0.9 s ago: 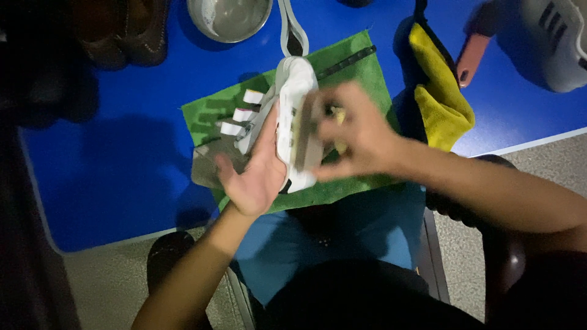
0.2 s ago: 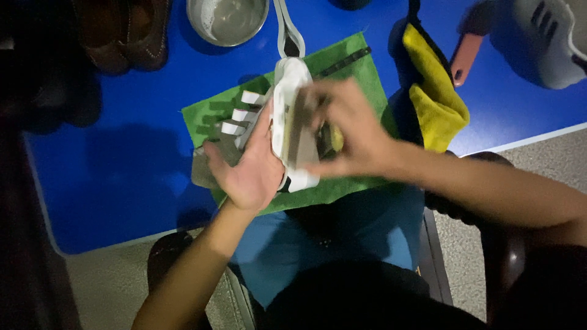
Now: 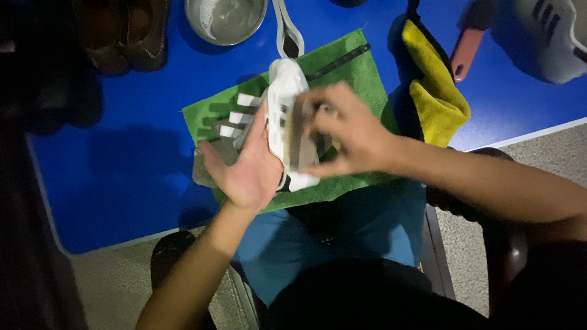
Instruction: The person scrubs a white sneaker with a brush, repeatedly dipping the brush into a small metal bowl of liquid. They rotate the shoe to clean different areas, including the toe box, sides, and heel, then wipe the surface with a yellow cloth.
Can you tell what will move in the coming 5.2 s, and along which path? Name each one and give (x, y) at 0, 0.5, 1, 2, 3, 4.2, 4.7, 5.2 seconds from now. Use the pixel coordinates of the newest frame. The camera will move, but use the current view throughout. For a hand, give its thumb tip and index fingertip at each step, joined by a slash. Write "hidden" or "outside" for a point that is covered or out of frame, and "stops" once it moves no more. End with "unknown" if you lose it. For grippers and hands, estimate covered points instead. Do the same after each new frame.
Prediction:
wooden scrub brush: (302, 133) (297, 171) (293, 168) (291, 144) (289, 176) (291, 177) (291, 146) (296, 171)
left hand: (196, 143)/(272, 93) (184, 132)/(256, 86) (209, 123)/(257, 84) (208, 120)/(263, 77) (209, 119)/(263, 82) (193, 116)/(258, 78) (197, 114)/(262, 75) (204, 117)/(263, 78)
right hand: (300, 183)/(308, 143) (300, 197)/(310, 166) (294, 198)/(306, 164) (290, 187)/(303, 157) (290, 204)/(299, 167) (296, 198)/(303, 173) (293, 192)/(304, 155) (301, 198)/(303, 164)

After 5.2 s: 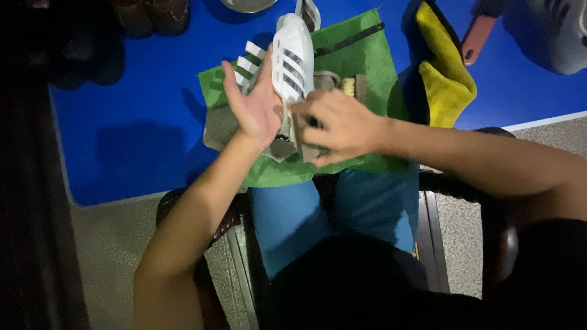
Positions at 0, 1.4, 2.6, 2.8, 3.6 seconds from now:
wooden scrub brush: (304, 130) (310, 99) (312, 94) (308, 89) (307, 79)
right hand: (307, 158)/(311, 124) (306, 140)/(319, 104) (305, 131)/(320, 96) (304, 139)/(313, 97) (306, 127)/(314, 89)

